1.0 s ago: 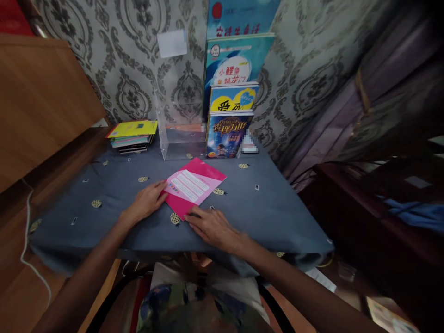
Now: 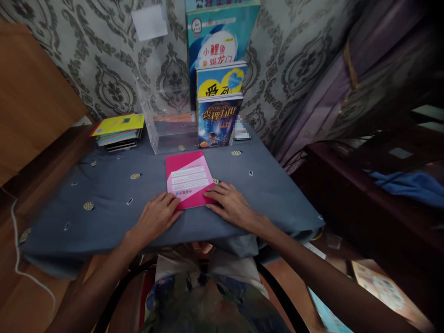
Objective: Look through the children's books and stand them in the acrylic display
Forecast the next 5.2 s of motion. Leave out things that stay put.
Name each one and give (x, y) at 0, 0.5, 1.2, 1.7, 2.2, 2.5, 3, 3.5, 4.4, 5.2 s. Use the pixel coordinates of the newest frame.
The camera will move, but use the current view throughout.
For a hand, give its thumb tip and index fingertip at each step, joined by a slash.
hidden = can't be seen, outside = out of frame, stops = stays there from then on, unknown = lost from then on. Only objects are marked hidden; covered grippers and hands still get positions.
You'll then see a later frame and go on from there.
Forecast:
pink children's picture book: (190, 179) (191, 184) (192, 182) (192, 181) (196, 212) (201, 194) (205, 176) (205, 178) (204, 181) (200, 181)
left hand: (181, 209)/(180, 203) (172, 167)/(176, 157) (186, 175)/(187, 164) (212, 219)/(218, 192) (199, 251)/(228, 237) (184, 198)/(190, 198) (195, 133)/(194, 129) (192, 169)/(192, 164) (191, 171)/(191, 162) (190, 169)/(191, 161)
right hand: (206, 203)/(202, 197) (175, 169)/(171, 162) (200, 160)/(197, 153) (201, 163)/(198, 156) (214, 191)/(207, 181) (221, 196)/(211, 188) (223, 188)/(229, 197) (221, 184)/(227, 191) (176, 159)/(175, 158) (212, 151)/(206, 150)

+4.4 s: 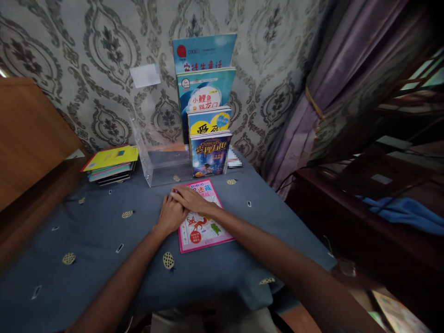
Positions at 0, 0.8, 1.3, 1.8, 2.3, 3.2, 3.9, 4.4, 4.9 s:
left hand: (187, 205)/(186, 194) (185, 203)/(186, 193) (205, 194)/(211, 186) (212, 218)/(224, 213) (224, 257)/(230, 244) (227, 244)/(225, 242) (226, 248)/(227, 242) (193, 254)/(195, 242) (191, 241)/(195, 232)
right hand: (170, 194)/(169, 191) (207, 183)/(201, 181) (213, 177)/(205, 176) (210, 179)/(203, 179) (210, 182)/(203, 181) (233, 231)/(221, 227) (229, 241)/(225, 246) (227, 243)/(222, 245) (194, 231)/(182, 222)

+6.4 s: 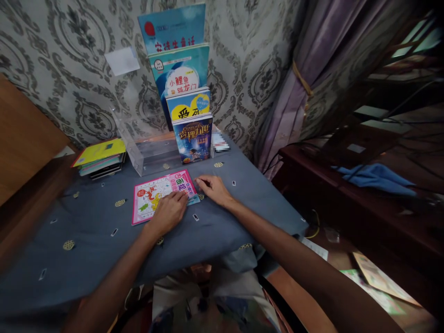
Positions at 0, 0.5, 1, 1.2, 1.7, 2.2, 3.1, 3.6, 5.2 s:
pink children's picture book: (164, 196) (163, 195) (166, 196) (165, 196) (164, 200) (161, 203) (183, 201) (186, 200) (187, 201)
left hand: (186, 201)/(188, 201) (179, 199)/(182, 193) (152, 188)/(153, 181) (153, 188)/(154, 181) (156, 189)/(151, 187) (154, 190)/(153, 186) (171, 199)/(165, 205) (175, 195)/(172, 183) (176, 196)/(170, 183)
right hand: (196, 180)/(194, 186) (184, 193)/(177, 188) (178, 185)/(179, 175) (179, 196)/(181, 181) (183, 204)/(181, 189) (184, 206)/(186, 180) (189, 187)/(191, 183) (194, 187)/(193, 175) unknown

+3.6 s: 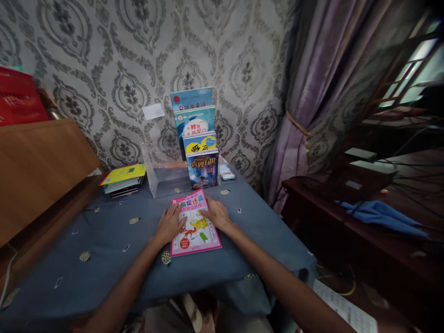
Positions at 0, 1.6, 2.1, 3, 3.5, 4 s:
left hand: (184, 217)/(182, 206) (185, 218)/(180, 205) (184, 218)/(182, 208) (190, 165)/(189, 151) (176, 209)/(173, 200) (175, 215)/(178, 204)

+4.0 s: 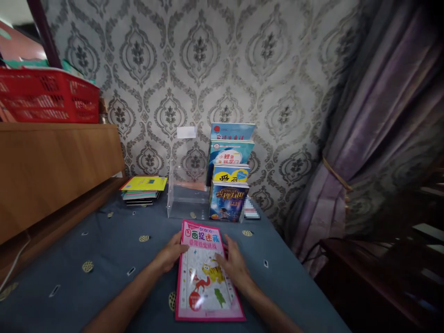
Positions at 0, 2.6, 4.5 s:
pink children's picture book: (205, 269) (192, 145) (192, 146)
left hand: (191, 248)/(195, 234) (180, 149)/(184, 144) unknown
right hand: (217, 253)/(216, 235) (205, 124)/(202, 123) (213, 123)/(207, 122)

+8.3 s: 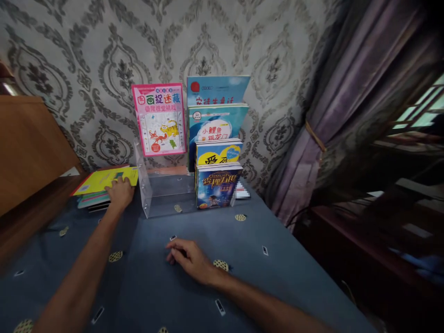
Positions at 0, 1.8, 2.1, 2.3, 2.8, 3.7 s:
yellow book with red edge: (105, 180) (174, 304) (170, 295) (168, 286) (167, 282) (167, 283)
left hand: (134, 184)/(131, 180) (134, 222)/(144, 212) (129, 130)/(129, 137) (138, 121)/(138, 127) unknown
right hand: (170, 252)/(162, 252) (171, 282)/(161, 267) stops

